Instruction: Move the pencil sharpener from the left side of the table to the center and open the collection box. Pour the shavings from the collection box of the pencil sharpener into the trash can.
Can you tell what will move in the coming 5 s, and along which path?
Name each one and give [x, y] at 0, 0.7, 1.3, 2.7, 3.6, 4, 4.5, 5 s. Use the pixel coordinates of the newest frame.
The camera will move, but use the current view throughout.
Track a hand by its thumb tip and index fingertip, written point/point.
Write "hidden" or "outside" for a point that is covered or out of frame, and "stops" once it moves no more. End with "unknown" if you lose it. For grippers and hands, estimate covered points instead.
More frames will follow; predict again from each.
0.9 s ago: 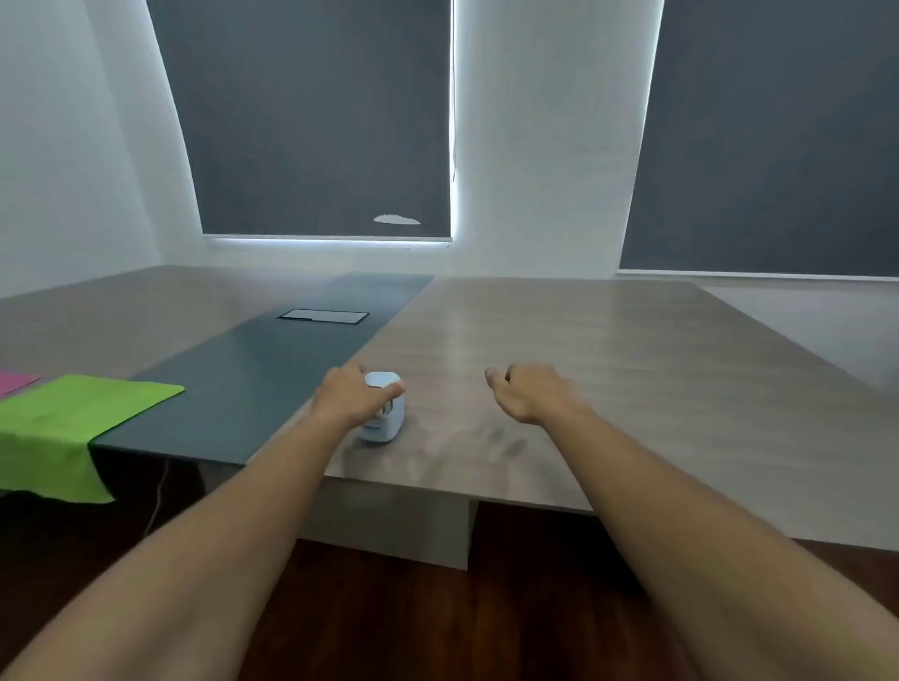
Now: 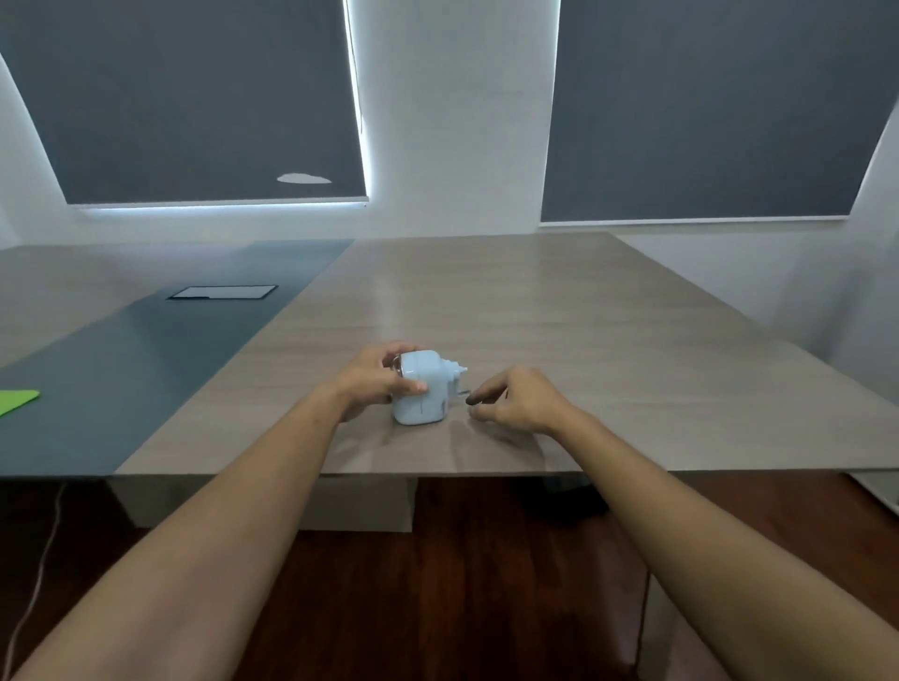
small light blue collection box: hidden [461, 401] [472, 401] outside outside outside outside outside
left hand: [425, 390]/[428, 353] [438, 391]/[447, 354] [436, 393]/[448, 354] [892, 507]/[823, 455] outside outside outside outside
right hand: [476, 414]/[471, 407] [458, 422]/[463, 365] [480, 419]/[478, 376] outside outside outside outside outside

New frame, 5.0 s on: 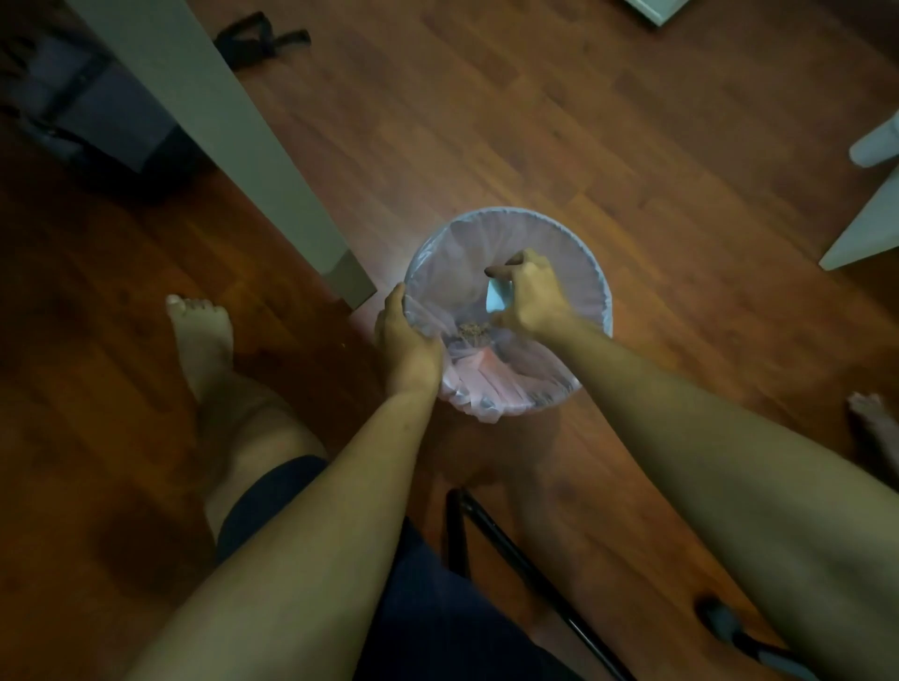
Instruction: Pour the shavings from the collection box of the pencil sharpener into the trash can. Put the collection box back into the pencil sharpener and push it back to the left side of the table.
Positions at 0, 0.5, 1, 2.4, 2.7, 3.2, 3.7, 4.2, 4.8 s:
small light blue collection box: [497, 295] [509, 288] [306, 157] hidden hidden hidden hidden hidden hidden
left hand: [410, 337]/[400, 285] [410, 299]/[383, 268] outside unknown
right hand: [488, 323]/[492, 270] [519, 317]/[526, 255] [389, 283]/[375, 103] unknown

